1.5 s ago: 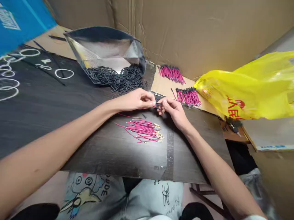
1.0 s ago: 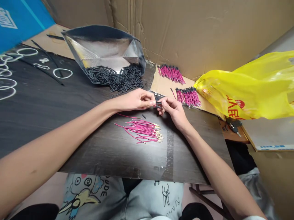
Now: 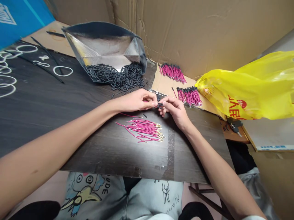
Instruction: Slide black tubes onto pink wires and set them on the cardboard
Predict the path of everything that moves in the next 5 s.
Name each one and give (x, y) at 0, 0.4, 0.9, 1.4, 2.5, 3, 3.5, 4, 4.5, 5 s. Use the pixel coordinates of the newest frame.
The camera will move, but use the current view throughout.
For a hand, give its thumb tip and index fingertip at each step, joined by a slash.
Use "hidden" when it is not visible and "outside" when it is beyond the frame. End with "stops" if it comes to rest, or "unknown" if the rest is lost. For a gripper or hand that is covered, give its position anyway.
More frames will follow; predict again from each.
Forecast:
small bunch of pink wires with black tubes: (157, 104) (156, 101) (154, 90) (159, 95) (157, 92) (155, 97) (182, 73) (176, 76) hidden hidden
left hand: (157, 107)/(153, 109) (158, 101)/(153, 105) (155, 92)/(153, 95) (158, 96)/(157, 102) (161, 95)/(160, 84) (160, 94)/(158, 91) (146, 90)/(154, 88) (143, 93)/(152, 92) (134, 108)/(135, 108) (136, 109)/(134, 112)
right hand: (162, 103)/(159, 105) (165, 97)/(163, 101) (158, 107)/(158, 110) (165, 99)/(163, 102) (153, 104)/(153, 111) (153, 104)/(152, 111) (183, 73)/(180, 76) (178, 74)/(178, 76) (162, 106)/(157, 106) (145, 111)/(146, 111)

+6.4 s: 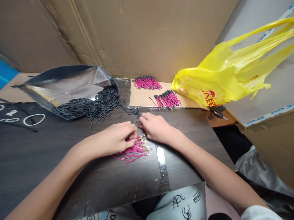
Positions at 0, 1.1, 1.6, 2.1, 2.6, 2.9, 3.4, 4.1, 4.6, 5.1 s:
small bunch of pink wires with metal tips: (137, 140) (127, 126) (128, 126) (130, 123) (131, 119) (132, 119) (132, 122) (135, 125) stops
left hand: (136, 140)/(132, 142) (134, 126)/(130, 128) (134, 127)/(131, 130) (135, 124)/(131, 128) (135, 120)/(135, 121) (137, 121)/(135, 124) (137, 125)/(130, 130) (137, 127)/(133, 132) stops
right hand: (143, 126)/(142, 126) (140, 119)/(140, 120) (140, 120)/(139, 120) (141, 119)/(139, 120) (139, 121)/(137, 120) (141, 118)/(140, 116) (143, 116)/(142, 114) (140, 120)/(140, 118) (141, 119)/(142, 118) (138, 124)/(140, 120)

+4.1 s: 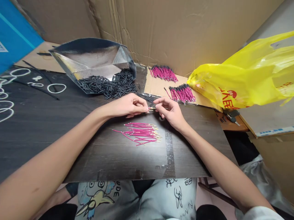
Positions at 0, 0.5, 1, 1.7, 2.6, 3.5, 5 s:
small bunch of pink wires with metal tips: (148, 109) (149, 110) (149, 110) (149, 109) (149, 109) (148, 102) (147, 107)
left hand: (151, 112)/(145, 116) (151, 112)/(145, 116) (151, 113)/(146, 116) (150, 111)/(146, 115) (150, 110)/(147, 114) (149, 103)/(145, 107) (149, 107)/(147, 111)

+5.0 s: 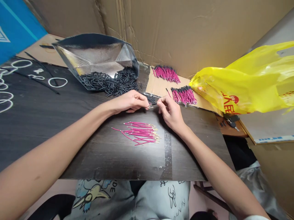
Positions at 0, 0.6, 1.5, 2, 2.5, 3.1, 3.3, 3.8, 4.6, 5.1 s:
small bunch of pink wires with metal tips: (148, 106) (151, 104) (151, 95) (152, 97) (151, 98) stops
left hand: (150, 106)/(148, 111) (152, 106)/(147, 109) (153, 97)/(152, 102) (155, 99)/(152, 104) (154, 101)/(151, 104) (152, 101)/(149, 104) (152, 101)/(149, 106) (153, 102)/(149, 107) (153, 100)/(149, 104) (153, 103)/(148, 107)
right hand: (158, 102)/(159, 106) (157, 102)/(155, 108) (154, 103)/(155, 104) (156, 106)/(156, 107) (160, 101)/(159, 101) (158, 103)/(160, 98) (158, 103)/(162, 96) (158, 101)/(160, 97) (157, 105)/(157, 104) (156, 105)/(158, 103)

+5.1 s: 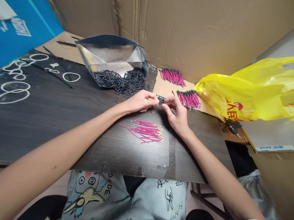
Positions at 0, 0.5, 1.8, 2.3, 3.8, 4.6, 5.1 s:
small bunch of pink wires with metal tips: (159, 101) (161, 100) (162, 106) (162, 107) (163, 106) (160, 104) (160, 104)
left hand: (161, 103)/(155, 107) (162, 102)/(158, 107) (163, 109)/(156, 114) (163, 110)/(157, 115) (163, 109)/(156, 113) (161, 108)/(155, 106) (161, 108)/(153, 107)
right hand: (164, 105)/(165, 104) (165, 104)/(164, 99) (170, 103)/(164, 105) (168, 103)/(161, 105) (167, 106)/(163, 103) (166, 104)/(166, 106) (163, 107)/(165, 107)

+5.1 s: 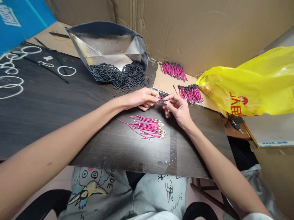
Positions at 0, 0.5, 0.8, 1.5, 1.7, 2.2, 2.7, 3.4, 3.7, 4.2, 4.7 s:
left hand: (161, 103)/(153, 101) (162, 100)/(157, 101) (161, 100)/(157, 101) (162, 102)/(159, 104) (162, 102)/(160, 105) (164, 107)/(158, 111) (163, 104)/(155, 108) (164, 104)/(159, 108) (163, 101)/(160, 109) (163, 107)/(156, 111) (164, 103)/(157, 108)
right hand: (164, 101)/(165, 102) (170, 96)/(165, 99) (169, 97)/(165, 98) (168, 97)/(163, 97) (168, 99)/(163, 97) (170, 94)/(169, 99) (170, 95)/(164, 99) (163, 100)/(163, 100) (166, 98)/(162, 97) (167, 99)/(161, 101) (168, 97)/(161, 99)

